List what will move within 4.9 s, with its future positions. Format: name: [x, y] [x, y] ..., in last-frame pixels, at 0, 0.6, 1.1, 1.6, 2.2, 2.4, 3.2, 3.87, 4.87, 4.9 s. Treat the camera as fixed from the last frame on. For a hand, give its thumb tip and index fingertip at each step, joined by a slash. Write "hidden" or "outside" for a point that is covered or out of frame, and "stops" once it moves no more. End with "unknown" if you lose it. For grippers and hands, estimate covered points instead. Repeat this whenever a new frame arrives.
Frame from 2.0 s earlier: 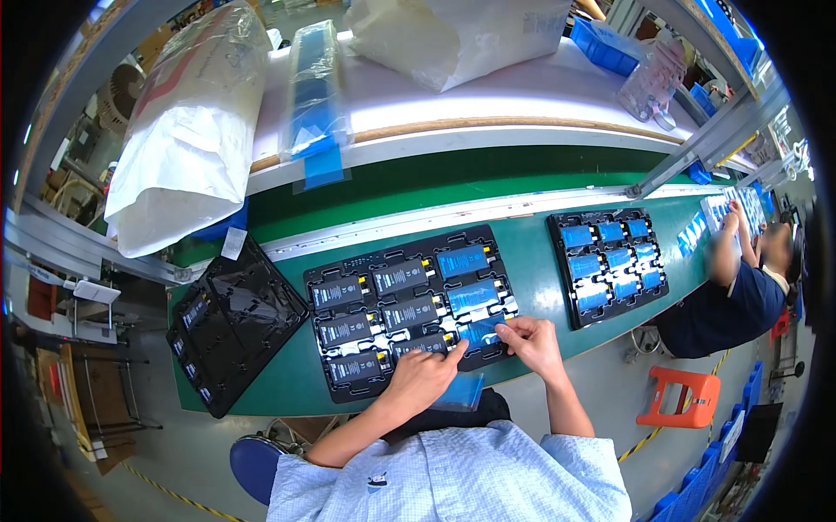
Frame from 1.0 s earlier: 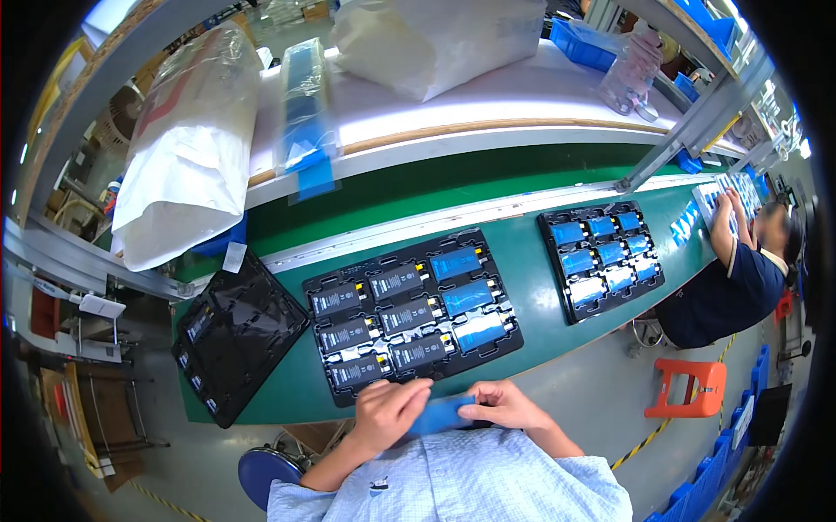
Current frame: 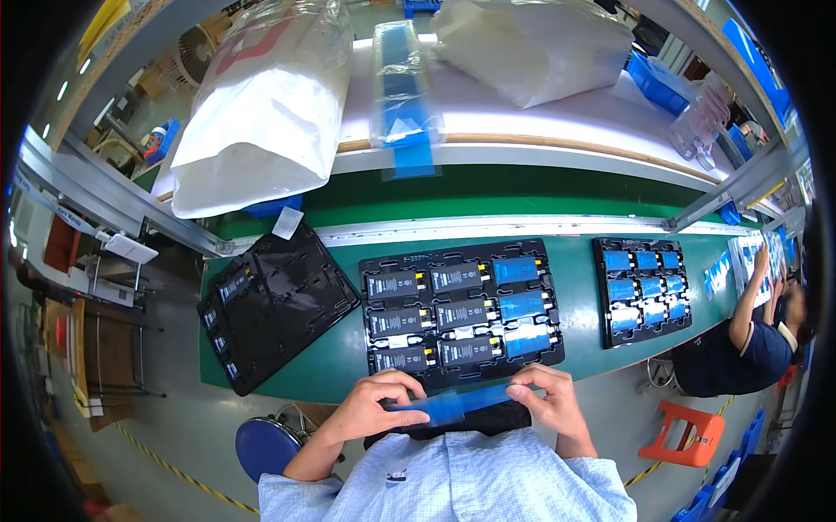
clear backing strip with blue films: [431, 412] [440, 408] [440, 397] [442, 397] [444, 409] [443, 412] [437, 390] [429, 379] [365, 368] [365, 368]
blue film piece: [483, 397] [468, 352] stops
blue film piece: hidden hidden hidden hidden [447, 407] [447, 411] [476, 381] [460, 313] stops
left hand: [424, 416]/[406, 413] [427, 407]/[427, 402] [429, 400]/[429, 394] [433, 400]/[428, 395] [448, 412]/[444, 402] [448, 409]/[443, 401] [425, 387]/[397, 389] [437, 353]/[431, 333] [439, 347]/[441, 326] [439, 347]/[441, 325]
right hand: [510, 390]/[513, 386] [489, 348]/[490, 351] [487, 348]/[489, 351] [485, 349]/[488, 349] [467, 413]/[469, 403] [465, 408]/[465, 399] [492, 382]/[492, 379] [481, 312]/[482, 313] stops

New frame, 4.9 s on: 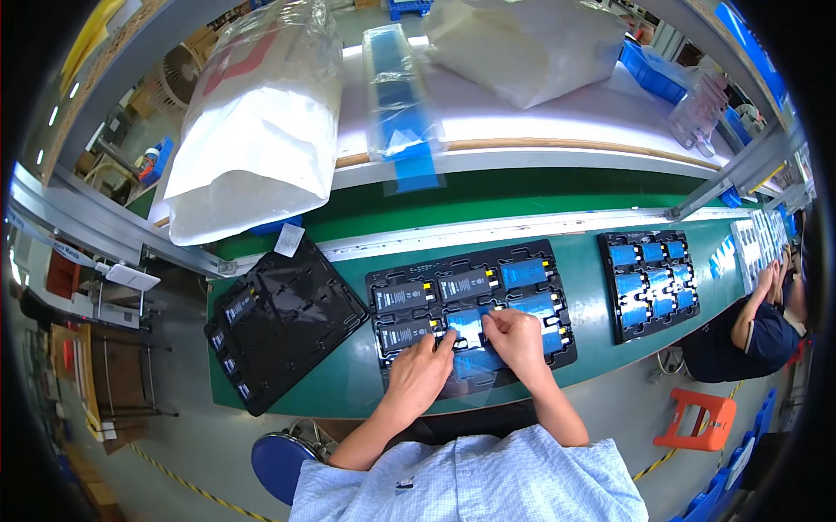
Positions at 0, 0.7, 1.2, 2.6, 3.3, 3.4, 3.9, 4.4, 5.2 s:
clear backing strip with blue films: [379, 381] [449, 437] [355, 406] hidden hidden hidden hidden hidden hidden
clear backing strip with blue films: hidden hidden hidden [406, 124] [403, 119] [408, 119] [396, 130] [417, 177] [404, 188]
left hand: [452, 355]/[452, 334] [437, 454]/[449, 436] [344, 409]/[348, 408] [403, 172]/[396, 150] [405, 167]/[416, 137] [403, 162]/[408, 134] [410, 177]/[407, 173] [419, 246]/[424, 242] [410, 260]/[414, 264]
right hand: [486, 318]/[491, 318] [476, 425]/[477, 417] [439, 178]/[442, 192] [424, 128]/[430, 123] [412, 103]/[412, 100] [418, 103]/[418, 103] [411, 108]/[416, 110] [425, 102]/[430, 98] [428, 162]/[425, 183]

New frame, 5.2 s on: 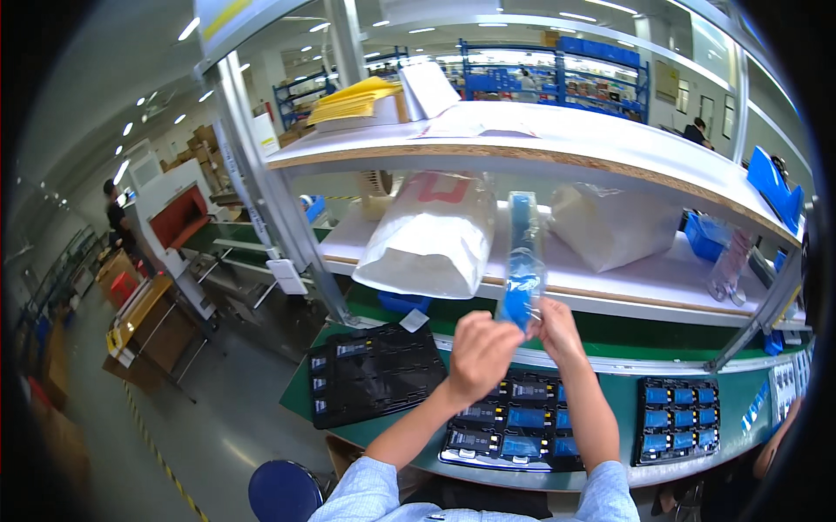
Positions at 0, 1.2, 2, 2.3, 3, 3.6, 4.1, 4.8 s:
clear backing strip with blue films: [519, 304] [500, 453] [519, 457] [512, 452] [490, 493] [485, 499] [442, 474] [409, 435]
blue film piece: hidden hidden hidden hidden hidden hidden [530, 458] [529, 394]
left hand: [513, 339]/[518, 337] [490, 418]/[493, 408] [511, 452]/[512, 429] [511, 440]/[511, 424] [499, 487]/[502, 480] [487, 488]/[490, 489] [436, 419]/[439, 424] [496, 419]/[502, 401]
right hand: [534, 296]/[528, 309] [508, 450]/[503, 453] [523, 466]/[516, 477] [517, 473]/[516, 467] [510, 490]/[508, 487] [507, 499]/[506, 491] [545, 465]/[548, 462] [543, 391]/[543, 397]

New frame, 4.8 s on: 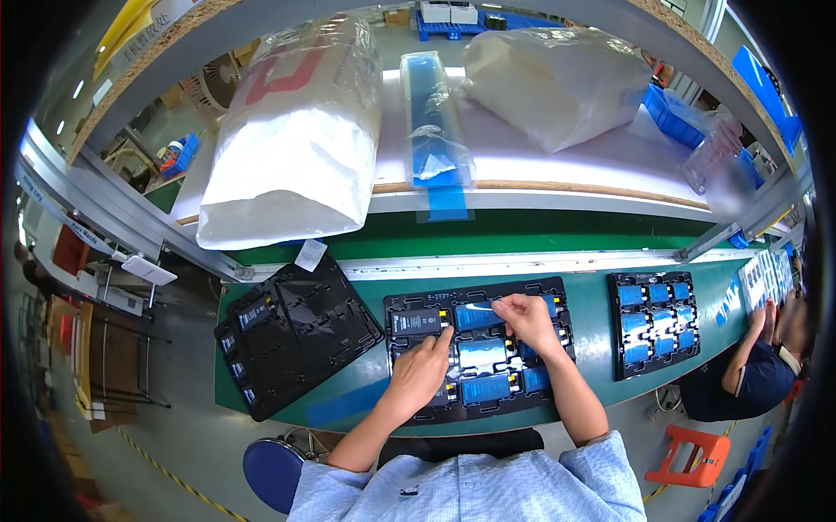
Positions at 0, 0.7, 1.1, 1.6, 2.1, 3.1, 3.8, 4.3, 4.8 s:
black tray of blue-covered batteries: [654, 322] [654, 322] [654, 322] [654, 322] [651, 320] [684, 297] [681, 293] [675, 293] [684, 286]
clear backing strip with blue films: [353, 403] [352, 402] [355, 396] [350, 398] [384, 398] [431, 460] [419, 454] stops
left hand: [446, 355]/[447, 330] [446, 353]/[447, 329] [451, 356]/[457, 327] [443, 354]/[452, 329] [480, 364]/[488, 346] [507, 486]/[518, 474] [489, 476]/[503, 468] stops
right hand: [494, 306]/[495, 311] [492, 306]/[495, 310] [489, 308]/[493, 310] [561, 299]/[568, 303] [636, 359]/[629, 382] [704, 347]/[698, 335] [707, 337]/[699, 336] [706, 331]/[698, 329] [716, 328]/[707, 328]

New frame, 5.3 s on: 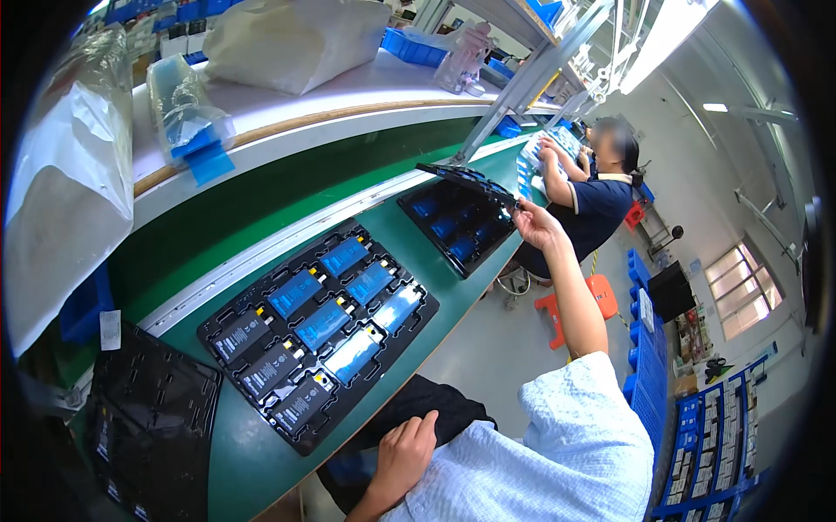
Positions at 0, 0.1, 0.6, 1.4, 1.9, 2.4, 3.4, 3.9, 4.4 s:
black tray of blue-covered batteries: [470, 184] [470, 187] [462, 219] [469, 212] [482, 184] [477, 191] [466, 219] stops
clear backing strip with blue films: [353, 466] [354, 466] [355, 465] [356, 469] [360, 469] [357, 470] [345, 465] [383, 399] [398, 432]
left hand: [432, 432]/[434, 414] [433, 432]/[435, 415] [432, 432]/[433, 413] [434, 430]/[434, 413] [439, 430]/[441, 413] [435, 433]/[434, 414] [414, 398]/[415, 384] [385, 417]/[355, 381] [409, 424]/[389, 390]
right hand: [520, 196]/[515, 200] [517, 201]/[513, 206] [483, 247]/[482, 261] [492, 236]/[482, 239] [529, 197]/[515, 201] [527, 202]/[513, 208] [437, 308]/[447, 317] [399, 388]/[394, 392] [409, 435]/[403, 418]

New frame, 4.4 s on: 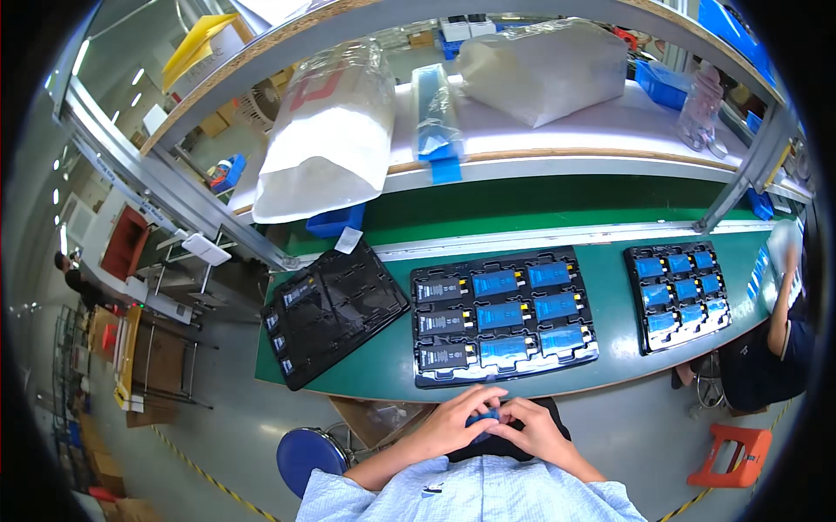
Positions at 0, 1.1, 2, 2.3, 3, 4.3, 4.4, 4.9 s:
black tray of partly covered batteries: [500, 315] [500, 315] [518, 324] [525, 323] stops
clear backing strip with blue films: [483, 423] [450, 369] [450, 401] [449, 386] [456, 381] [456, 380] [459, 372] [457, 391]
blue film piece: hidden [489, 355] [565, 300] [475, 306] [467, 312] stops
left hand: [494, 423]/[502, 390] [416, 344]/[408, 363] [445, 370]/[433, 351] [447, 352]/[439, 336] [456, 347]/[444, 328] [449, 345]/[447, 332] [447, 347]/[446, 338] [469, 391]/[469, 371]
right hand: [489, 432]/[498, 419] [504, 362]/[508, 360] [580, 302]/[581, 308] [498, 301]/[500, 303] [483, 306]/[489, 311] [475, 324]/[487, 318] [474, 363]/[479, 349] [463, 400]/[480, 400]

